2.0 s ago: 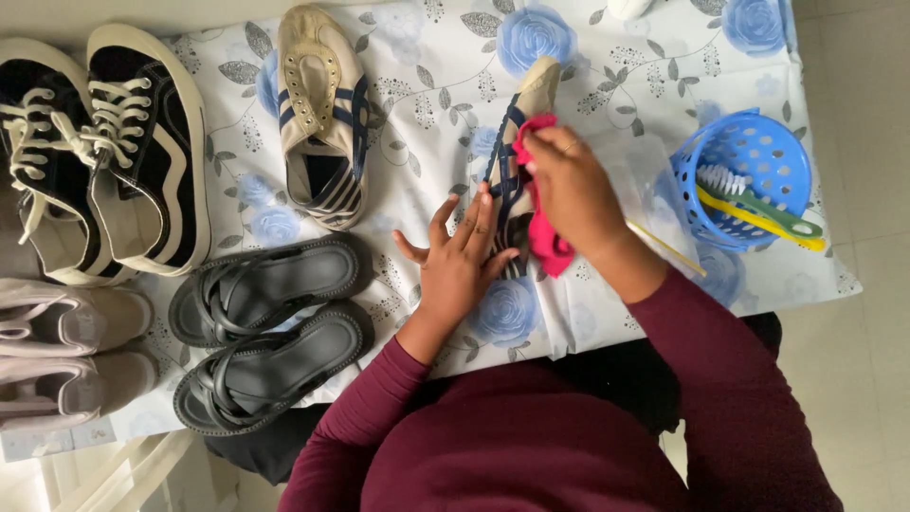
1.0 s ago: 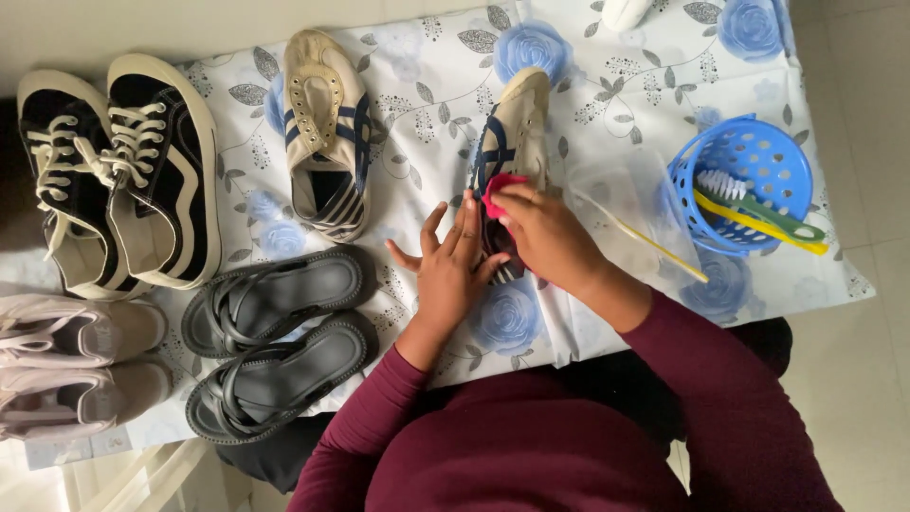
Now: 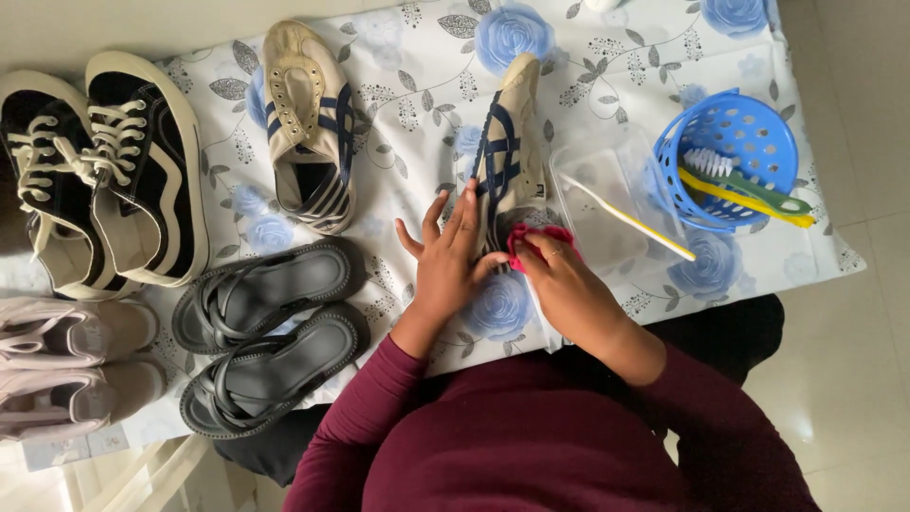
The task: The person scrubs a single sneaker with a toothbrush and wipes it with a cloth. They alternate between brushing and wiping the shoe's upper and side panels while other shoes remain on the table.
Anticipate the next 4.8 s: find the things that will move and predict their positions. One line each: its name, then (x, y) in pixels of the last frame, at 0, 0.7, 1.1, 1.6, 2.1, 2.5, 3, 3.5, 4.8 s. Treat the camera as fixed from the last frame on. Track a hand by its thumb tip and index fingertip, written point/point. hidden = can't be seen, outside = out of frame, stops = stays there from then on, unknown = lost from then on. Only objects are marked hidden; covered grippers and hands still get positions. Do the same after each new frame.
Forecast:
pink cloth: (537, 240) (557, 255) stops
white and yellow toothbrush: (627, 218) (627, 218) (613, 217) (614, 213) (602, 221) (729, 190) (709, 191) (699, 188) (758, 205)
yellow toothbrush: (746, 201) (746, 201) (746, 201) (746, 201) (746, 201) (746, 201) (746, 201) (728, 172) (670, 213)
left hand: (512, 259)/(471, 193) (533, 271)/(505, 204) (594, 277)/(570, 211) (607, 277)/(570, 213) (603, 277)/(567, 218) (624, 247)/(600, 186) (721, 232)/(695, 139) (701, 217)/(677, 150) (603, 302)/(570, 213)
right hand: (533, 269)/(516, 247) (593, 256)/(582, 221) (633, 241)/(624, 212) (650, 266)/(624, 220) (632, 279)/(605, 232) (767, 258)/(754, 199) (746, 222)/(732, 205) (754, 206)/(741, 196) (688, 254)/(667, 225)

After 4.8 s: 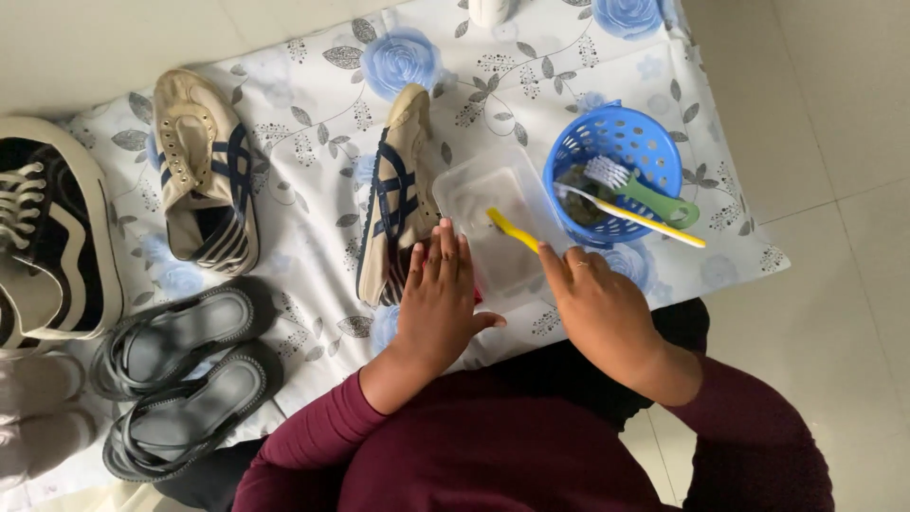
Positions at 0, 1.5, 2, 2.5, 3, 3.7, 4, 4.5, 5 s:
cream sneaker with navy stripes: (398, 193) (400, 196) (383, 209) (390, 211) (386, 211) (387, 206) (388, 210) stops
yellow toothbrush: (532, 242) (510, 239) (436, 261) (390, 259) (368, 258) (359, 239) (346, 275) (352, 249) (386, 194)
left hand: (504, 326)/(462, 239) (392, 281)/(372, 245) (367, 287)/(361, 267) (400, 302)/(384, 276) (388, 320)/(384, 293) (389, 314)/(383, 296) (388, 306)/(379, 297) (386, 306)/(379, 294) (388, 313)/(383, 268)
right hand: (569, 276)/(545, 249) (554, 278)/(540, 240) (493, 283)/(477, 248) (458, 270)/(435, 244) (444, 265)/(420, 257) (433, 244)/(417, 240) (425, 277)/(404, 271) (432, 251)/(414, 251) (451, 220)/(435, 191)

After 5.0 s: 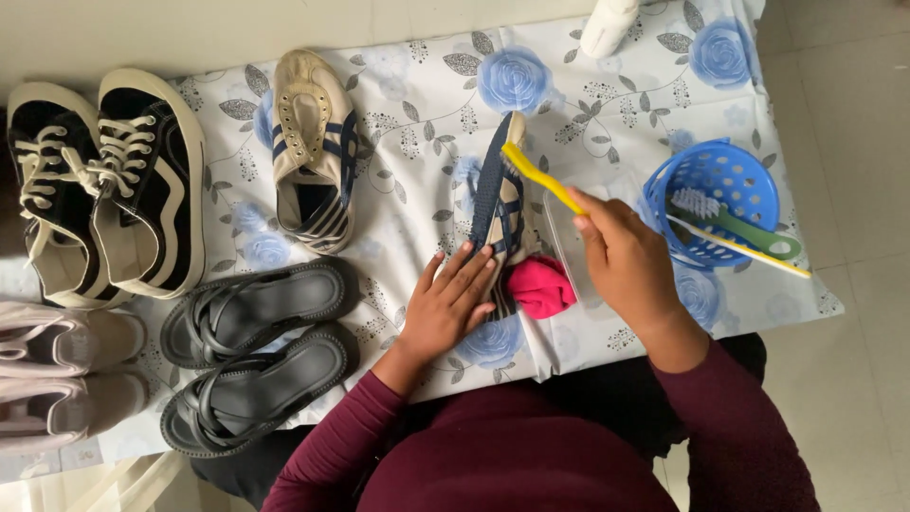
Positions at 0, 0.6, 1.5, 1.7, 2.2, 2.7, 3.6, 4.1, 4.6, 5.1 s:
yellow toothbrush: (552, 185) (536, 168) (544, 145) (522, 177) (510, 223) (518, 206) (523, 204) (505, 241) (497, 280) (507, 277)
left hand: (496, 305)/(497, 261) (501, 316)/(497, 259) (499, 310)/(494, 259) (497, 308)/(493, 258) (498, 309)/(493, 260) (497, 305)/(494, 260) (497, 302)/(495, 261) (501, 307)/(488, 278) (491, 300)/(475, 283) (500, 339)/(475, 265)
right hand: (580, 220)/(568, 191) (561, 209)/(548, 177) (569, 180)/(556, 147) (555, 214)/(536, 182) (545, 256)/(524, 227) (554, 251)/(538, 219) (560, 247)/(539, 216) (542, 278)/(519, 249) (538, 306)/(516, 285) (547, 302)/(520, 274)

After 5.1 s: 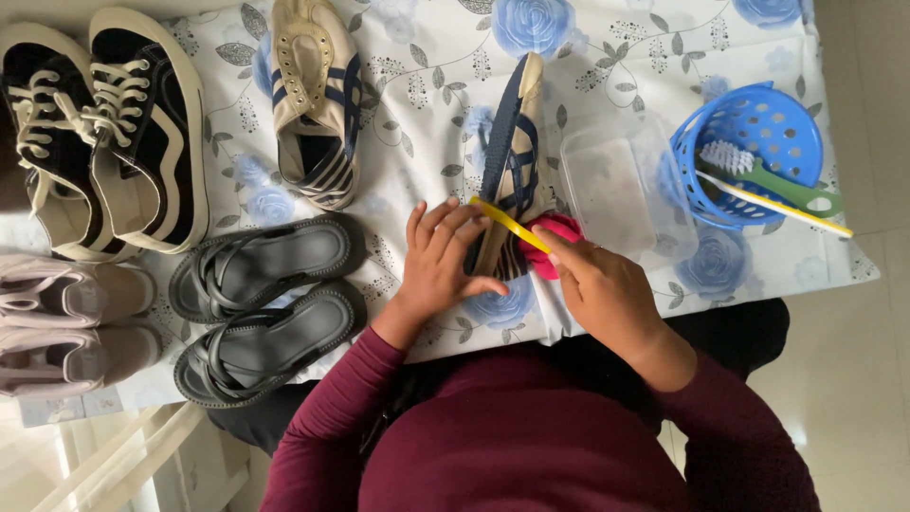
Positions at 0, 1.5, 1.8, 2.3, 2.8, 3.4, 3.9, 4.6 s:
yellow toothbrush: (520, 232) (514, 264) (501, 276) (506, 270) (507, 267) (552, 228) (527, 177) (517, 199)
left hand: (511, 296)/(487, 219) (514, 217)/(515, 171) (519, 214)/(512, 168) (517, 203)/(511, 168) (508, 195)/(509, 170) (494, 174)/(514, 167) (461, 172)/(514, 167) (473, 174)/(507, 171)
right hand: (562, 259)/(535, 229) (554, 279)/(524, 263) (540, 289)/(513, 275) (545, 285)/(519, 271) (548, 269)/(520, 263) (561, 220)/(560, 212) (499, 174)/(543, 155) (511, 177)/(499, 149)

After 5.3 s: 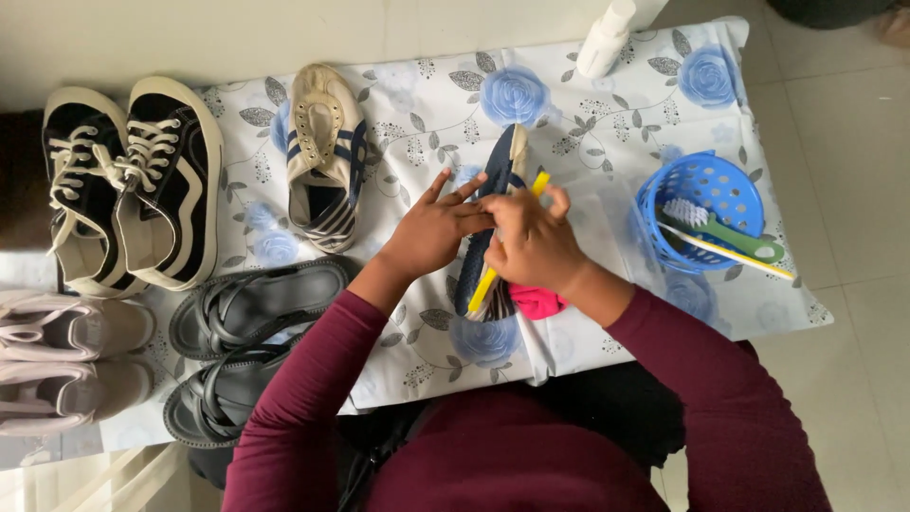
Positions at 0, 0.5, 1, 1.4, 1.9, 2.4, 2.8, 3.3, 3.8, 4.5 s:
cream sneaker with navy stripes: (493, 222) (492, 222) (495, 222) (507, 204) (510, 220) (510, 220) (510, 220) (497, 226) stops
pink cloth: (536, 300) (536, 300) (536, 300) (536, 300) (536, 300) (536, 293) (534, 306) (523, 247) (507, 221) (499, 232)
yellow toothbrush: (500, 253) (498, 260) (576, 222) (620, 237) (614, 261) stops
left hand: (461, 227)/(494, 223) (458, 225)/(493, 223) (467, 230)/(504, 217) (555, 269)/(564, 230) (565, 315)/(544, 257) (543, 292)/(544, 292) (529, 299)/(531, 285) (493, 267)/(473, 219) (499, 264)/(491, 230) (495, 264)/(487, 232)
right hand: (497, 236)/(489, 205) (493, 246)/(483, 214) (573, 206)/(612, 174) (632, 264)/(639, 250) (598, 288)/(623, 268) (553, 313)/(565, 284) (573, 293)/(557, 278) (543, 194)/(543, 196) (506, 147)/(505, 148) (498, 181)/(516, 153)

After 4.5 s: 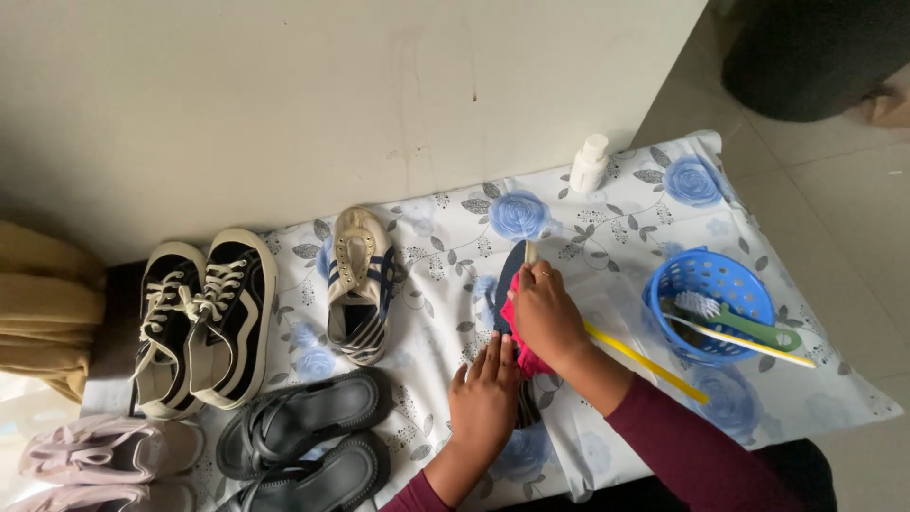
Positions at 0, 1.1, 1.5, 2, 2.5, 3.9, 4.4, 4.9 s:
pink cloth: (522, 336) (526, 354) (521, 367) (512, 412) (512, 412) (509, 449) (522, 454) (555, 481)
left hand: (517, 369)/(506, 338) (515, 376)/(513, 341) (507, 316)/(537, 286) (501, 302)/(539, 288) (500, 304)/(536, 287) (502, 303)/(534, 284) (495, 310)/(529, 285) (519, 339)/(492, 288)
right hand: (512, 291)/(525, 265) (521, 327)/(526, 299) (514, 329)/(522, 313) (507, 389)/(509, 356) (506, 389)/(509, 360) (508, 437)/(492, 428) (529, 438)/(507, 431) (553, 420)/(557, 424)

